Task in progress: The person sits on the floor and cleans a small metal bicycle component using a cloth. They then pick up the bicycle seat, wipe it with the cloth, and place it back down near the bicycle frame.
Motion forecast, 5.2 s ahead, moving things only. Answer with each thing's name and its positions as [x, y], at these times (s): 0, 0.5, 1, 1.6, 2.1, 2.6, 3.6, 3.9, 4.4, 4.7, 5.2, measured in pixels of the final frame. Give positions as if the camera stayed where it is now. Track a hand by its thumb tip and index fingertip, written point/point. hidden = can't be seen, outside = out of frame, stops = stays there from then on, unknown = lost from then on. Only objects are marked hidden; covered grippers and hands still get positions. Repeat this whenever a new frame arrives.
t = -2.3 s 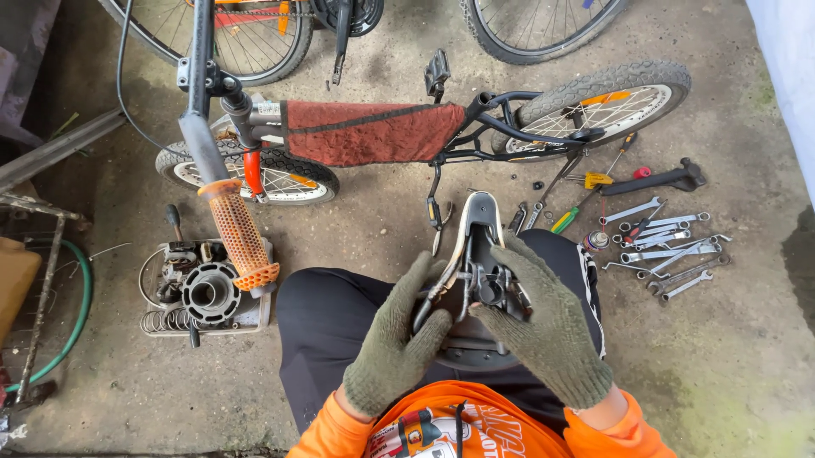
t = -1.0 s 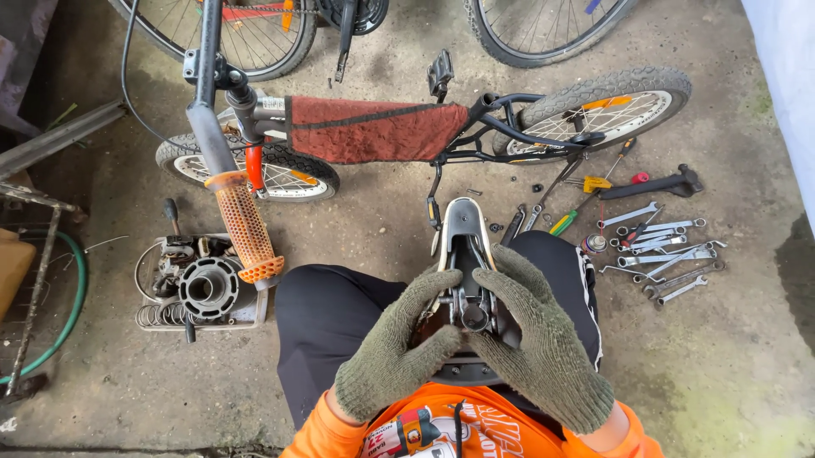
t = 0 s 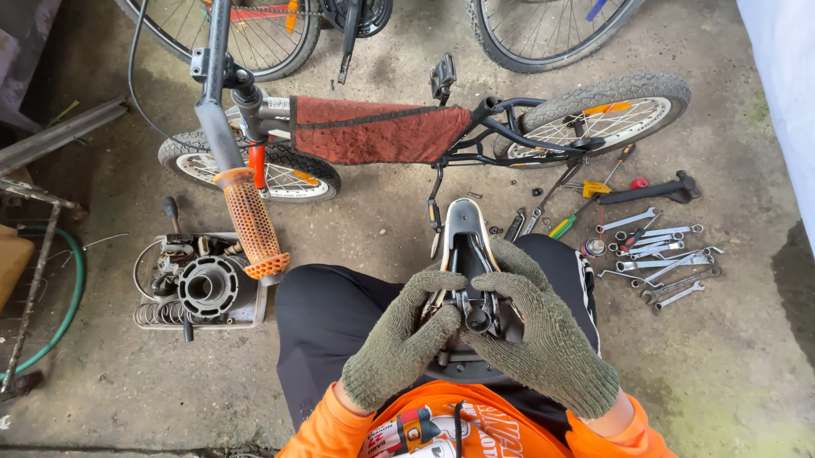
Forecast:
black and white bicycle saddle: [466, 290] [466, 291] [466, 285] [465, 277] [462, 274] [465, 272] [473, 239] [485, 214] [488, 202] [490, 199] [516, 164]
left hand: [451, 318]/[460, 286] [430, 293]/[450, 252] [432, 287]/[444, 242] [430, 279]/[439, 235] [432, 272]/[439, 232] [426, 268]/[439, 231] [445, 239]/[448, 207] [467, 225]/[467, 207] [466, 206]/[469, 197] [470, 198]/[470, 186] [463, 213]/[455, 186]
right hand: [468, 339]/[480, 283] [470, 344]/[478, 283] [479, 334]/[486, 268] [490, 325]/[501, 256] [489, 306]/[495, 257] [492, 302]/[510, 252] [510, 260]/[507, 226] [519, 235]/[513, 206] [520, 223]/[515, 195] [517, 226]/[527, 197] [541, 180]/[543, 171]

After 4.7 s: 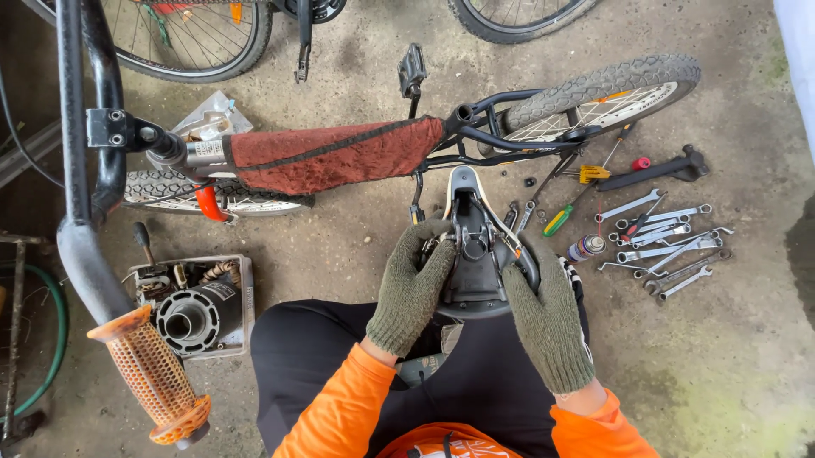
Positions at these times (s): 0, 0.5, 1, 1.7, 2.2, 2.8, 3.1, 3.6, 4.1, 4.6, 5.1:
black and white bicycle saddle: [475, 248] [508, 183] [512, 127] [513, 117] [524, 107] stops
small black bicycle with red cloth-covered frame: [391, 149] [391, 149] [391, 149] [391, 149] [391, 149] [391, 149] [391, 149] [391, 149] [395, 136] [358, 147] [415, 158]
pliers with pale handles: hidden [429, 237] [429, 237] [429, 237] [429, 237] [429, 237] [444, 228] [477, 211] [512, 186] stops
left hand: [451, 249]/[452, 229] [446, 257]/[437, 218] [427, 292]/[427, 268] [440, 286]/[440, 267] [419, 268]/[421, 249] [373, 252]/[377, 238] [357, 283]/[355, 271] [361, 242]/[363, 216] [308, 143]/[284, 104] [295, 165]/[268, 135] [310, 237]/[264, 216]
right hand: [510, 276]/[522, 236] [539, 202]/[542, 186] [541, 141]/[544, 125] [550, 131]/[552, 121] [515, 190]/[510, 196] [450, 231]/[455, 234] [457, 230]/[465, 232] [484, 222]/[490, 218] [358, 119]/[363, 94] [349, 132]/[363, 138] [364, 150]/[374, 127]

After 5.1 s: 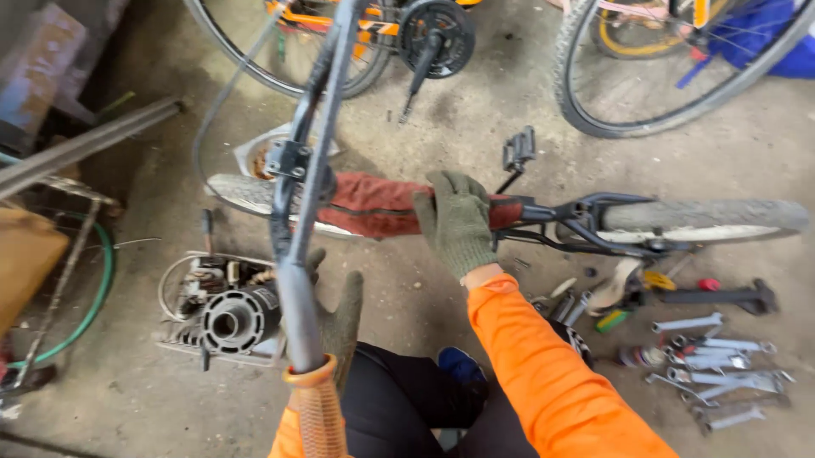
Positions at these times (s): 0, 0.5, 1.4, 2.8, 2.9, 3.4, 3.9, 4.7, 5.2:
black and white bicycle saddle: [616, 288] [616, 288] [616, 288] [616, 288] [616, 288] [616, 288] [616, 288] [616, 288] [655, 247]
small black bicycle with red cloth-covered frame: [465, 211] [387, 164] stops
blue spray can: [641, 358] [641, 358] [641, 358] [661, 376] [667, 359] [627, 342] [614, 341] stops
left hand: [356, 279]/[316, 253] [415, 233]/[401, 192] [615, 293]/[624, 267] [562, 323]/[564, 300] [562, 324]/[565, 300] [565, 331]/[573, 307] [573, 328]/[576, 305] [569, 304]/[572, 293] [569, 299]/[560, 282]
right hand: [417, 197]/[431, 176] [525, 238]/[538, 212] [660, 280]/[683, 276] [625, 379]/[669, 404] [626, 362]/[672, 380] [601, 342]/[636, 349] [605, 341]/[655, 347] [563, 312]/[593, 279] [609, 263]/[615, 256]

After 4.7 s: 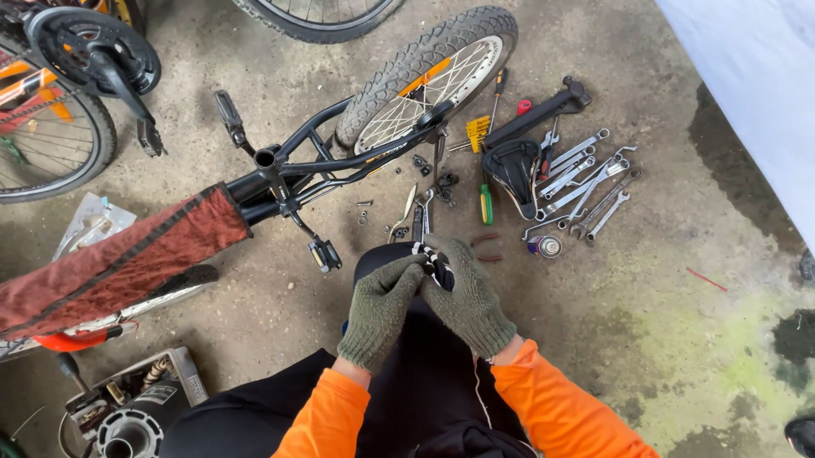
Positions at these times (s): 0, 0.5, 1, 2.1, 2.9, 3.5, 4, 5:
black and white bicycle saddle: [514, 172] [507, 159] [502, 157] [352, 153] [344, 148] [333, 139] [329, 136] [327, 128]
left hand: [417, 275]/[423, 258] [410, 273]/[409, 254] [361, 315]/[361, 298] [335, 314]/[341, 293] [343, 321]/[350, 301] [338, 311]/[347, 292] [340, 309]/[349, 292] [321, 307]/[330, 290]
right hand: [421, 282]/[429, 238] [483, 191]/[489, 178] [505, 174]/[514, 166] [370, 159]/[341, 152] [346, 153]/[329, 149] [323, 145]/[309, 134] [310, 137]/[306, 133] [311, 115]/[284, 84]

